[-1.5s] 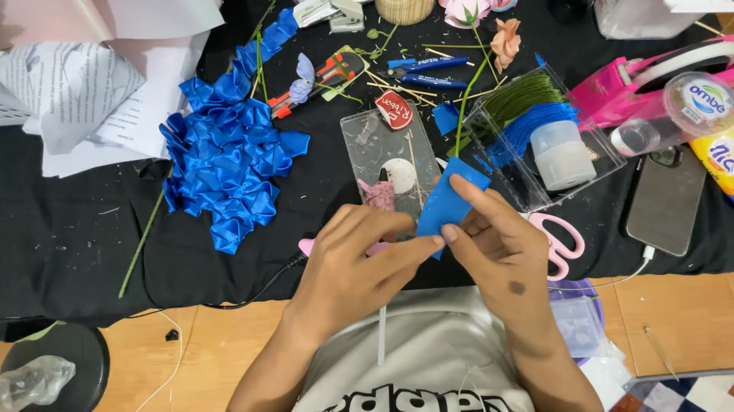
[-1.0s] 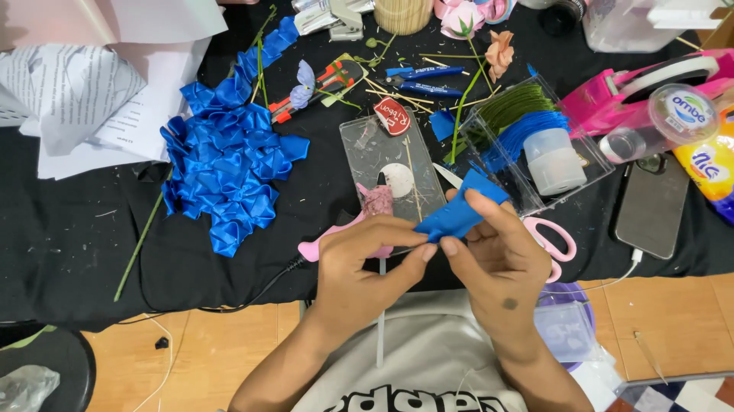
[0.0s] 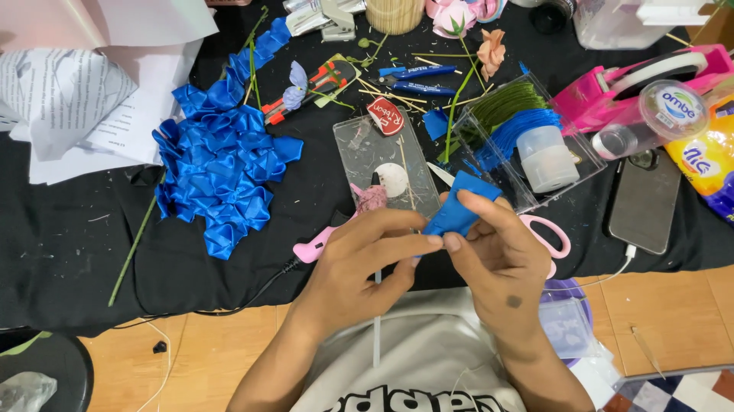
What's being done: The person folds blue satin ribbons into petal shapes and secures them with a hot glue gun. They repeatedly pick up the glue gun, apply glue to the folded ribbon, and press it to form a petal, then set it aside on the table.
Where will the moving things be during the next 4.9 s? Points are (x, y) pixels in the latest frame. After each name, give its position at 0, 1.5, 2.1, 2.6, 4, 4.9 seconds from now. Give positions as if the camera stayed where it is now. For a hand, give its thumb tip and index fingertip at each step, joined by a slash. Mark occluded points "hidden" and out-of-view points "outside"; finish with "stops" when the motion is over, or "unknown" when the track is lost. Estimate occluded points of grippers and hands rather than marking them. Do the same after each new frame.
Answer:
blue satin ribbon piece: (460, 208) (455, 215) (453, 217) (450, 216) (411, 249) (439, 231)
left hand: (407, 246)/(435, 243) (430, 249)/(431, 246) (427, 250)/(407, 229) (423, 242)/(407, 206) (389, 232)/(386, 213) (443, 254)/(449, 234)
right hand: (449, 237)/(464, 195) (442, 243)/(454, 206) (439, 246)/(450, 206) (438, 248)/(450, 205) (440, 257)/(431, 253) (450, 244)/(470, 217)

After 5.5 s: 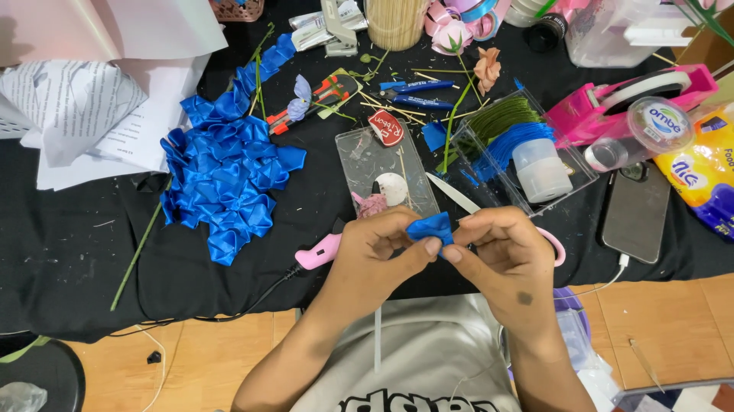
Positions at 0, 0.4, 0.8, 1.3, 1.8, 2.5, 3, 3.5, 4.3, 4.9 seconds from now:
blue satin ribbon piece: (431, 229) (427, 233) (431, 236) (433, 250) (434, 261) (436, 249) (441, 236) (444, 228) (446, 224) (427, 233)
left hand: (438, 242)/(441, 244) (433, 242)/(434, 252) (437, 254)/(436, 252) (435, 261)/(441, 259) (447, 287)/(447, 269) (421, 269)/(422, 266) (431, 253)/(430, 255) (433, 237)/(443, 244) (336, 210)/(357, 249) (367, 239)/(380, 234)
right hand: (450, 252)/(466, 227) (442, 270)/(443, 253) (438, 259)/(440, 252) (438, 263)/(442, 250) (438, 270)/(446, 259) (450, 270)/(452, 239) (437, 257)/(438, 250) (438, 244)/(438, 253) (446, 242)/(441, 245) (432, 252)/(423, 240)

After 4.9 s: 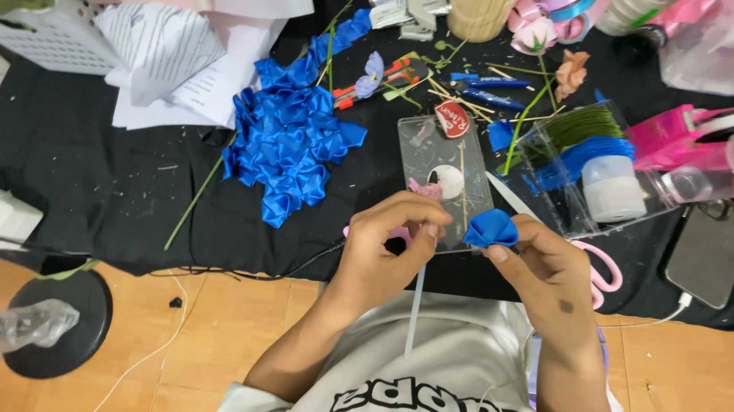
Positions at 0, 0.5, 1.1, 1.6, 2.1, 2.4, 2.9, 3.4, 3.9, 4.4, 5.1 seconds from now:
blue satin ribbon piece: (491, 230) (396, 161) hidden hidden hidden hidden hidden hidden hidden hidden hidden
pink hot glue gun: (411, 224) (411, 224) (411, 224) (389, 195) (394, 194) (433, 230) (439, 238) (438, 235) (427, 225) (436, 236) (430, 192)
blue satin ribbon piece: hidden hidden hidden (588, 173) (557, 187) (546, 213) (545, 221) (540, 224) (548, 216) stops
blue satin ribbon piece: hidden hidden hidden (570, 206) (508, 195) (504, 186) stops
left hand: (433, 224)/(449, 222) (361, 190)/(383, 188) (383, 195)/(384, 178) (393, 208)/(409, 174) (388, 208)/(387, 169) (435, 245)/(426, 191) (448, 250)/(434, 191) (447, 247)/(437, 192) (437, 237)/(422, 204) (447, 247)/(427, 230) (427, 202)/(435, 155)
right hand: (493, 250)/(484, 236) (554, 210)/(544, 203) (633, 146)/(607, 130) (606, 169)/(637, 159) (570, 177)/(615, 183) (547, 213)/(578, 224) (515, 232)/(535, 197) (514, 236)/(531, 198) (520, 233)/(546, 188) (516, 238)/(539, 193) (543, 229)/(564, 185)

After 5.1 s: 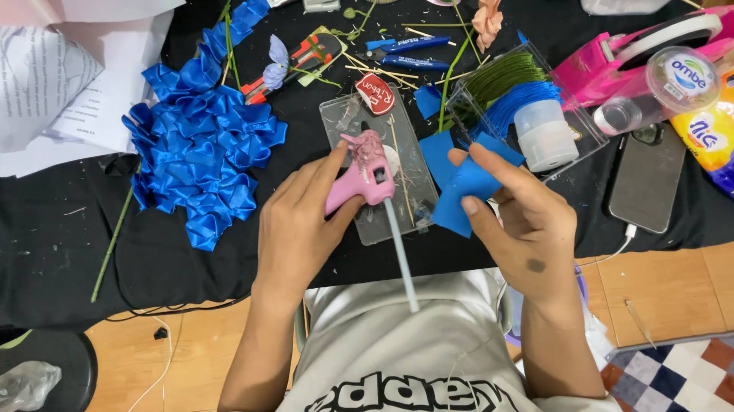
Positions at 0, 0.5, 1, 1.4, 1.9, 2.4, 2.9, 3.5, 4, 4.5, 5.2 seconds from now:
blue satin ribbon piece: (471, 187) (438, 200) (451, 207) (460, 213) (469, 214) (465, 214) (462, 211) (465, 209) (463, 205) (460, 211) (437, 239)
left hand: (355, 195)/(346, 146) (409, 235)/(407, 230) (427, 240)/(421, 235) (443, 247)/(436, 219) (432, 251)/(448, 244) (416, 275)/(395, 278) (333, 265)/(333, 259) (246, 226)/(231, 245) (209, 256)/(239, 263) (256, 271)/(282, 267) (412, 274)/(421, 272)
right hand: (469, 203)/(478, 153) (433, 219)/(444, 161) (435, 230)/(455, 176) (446, 231)/(469, 180) (448, 234)/(469, 184) (451, 234)/(474, 179) (450, 227)/(467, 180) (452, 225)/(470, 176) (455, 225)/(469, 179) (452, 229)/(466, 182) (429, 262)/(433, 211)

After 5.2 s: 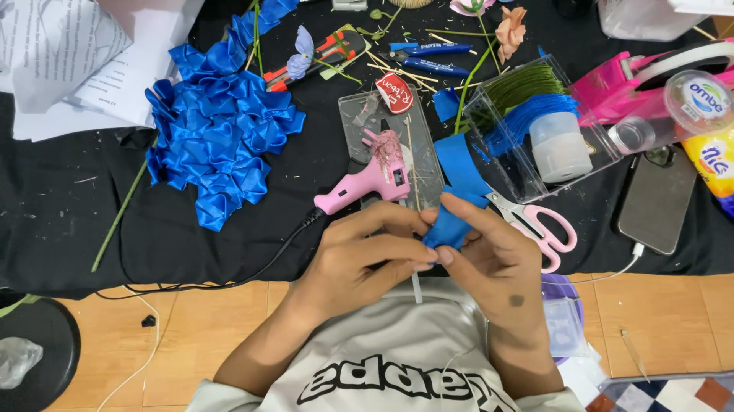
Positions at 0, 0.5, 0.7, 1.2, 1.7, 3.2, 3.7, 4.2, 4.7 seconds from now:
blue satin ribbon piece: (451, 224) (453, 223) (452, 223) (449, 225) (464, 220) (410, 232) (428, 223) (430, 220) (418, 226)
left hand: (424, 256)/(433, 253) (430, 244)/(425, 241) (428, 245)/(407, 219) (428, 240)/(421, 208) (372, 197)/(374, 188) (391, 212)/(412, 212) (415, 231)/(434, 192) (433, 235)/(418, 169) (420, 239)/(409, 173)
right hand: (439, 250)/(447, 199) (439, 250)/(450, 199) (438, 252)/(452, 203) (437, 251)/(449, 202) (448, 242)/(472, 189) (426, 256)/(426, 248) (452, 230)/(479, 219) (456, 231)/(488, 213) (465, 241)/(443, 254)

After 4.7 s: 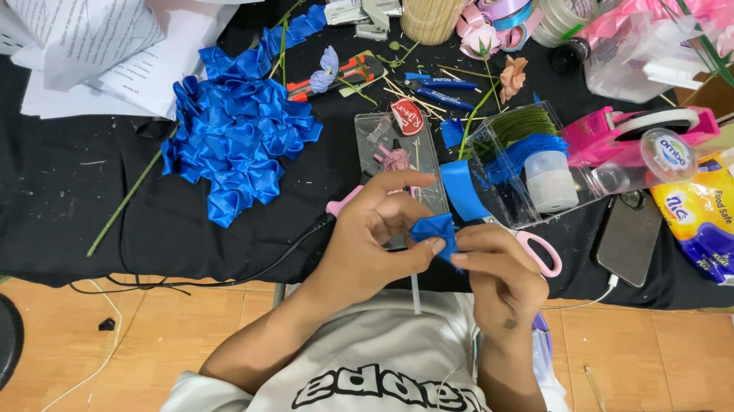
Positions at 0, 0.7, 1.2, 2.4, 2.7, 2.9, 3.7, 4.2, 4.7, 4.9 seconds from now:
blue satin ribbon piece: (436, 233) (440, 248) (439, 244) (442, 227) (455, 229) (464, 228) (472, 203) (479, 210) (496, 211) (487, 209)
left hand: (440, 243)/(435, 183) (441, 260)/(457, 207) (445, 257)/(461, 208) (448, 239)/(426, 202) (371, 178)/(367, 156) (300, 157)/(315, 173) (268, 164)/(369, 177) (364, 206)/(472, 229) (366, 209)/(467, 229) (372, 209)/(469, 228)
right hand: (475, 252)/(455, 262) (451, 267)/(476, 257) (447, 263)/(499, 243) (458, 249)/(501, 251) (471, 249)/(512, 250) (482, 242)/(522, 245) (485, 216)/(476, 213) (475, 225)/(478, 225) (499, 223)/(499, 225) (479, 227)/(487, 224)

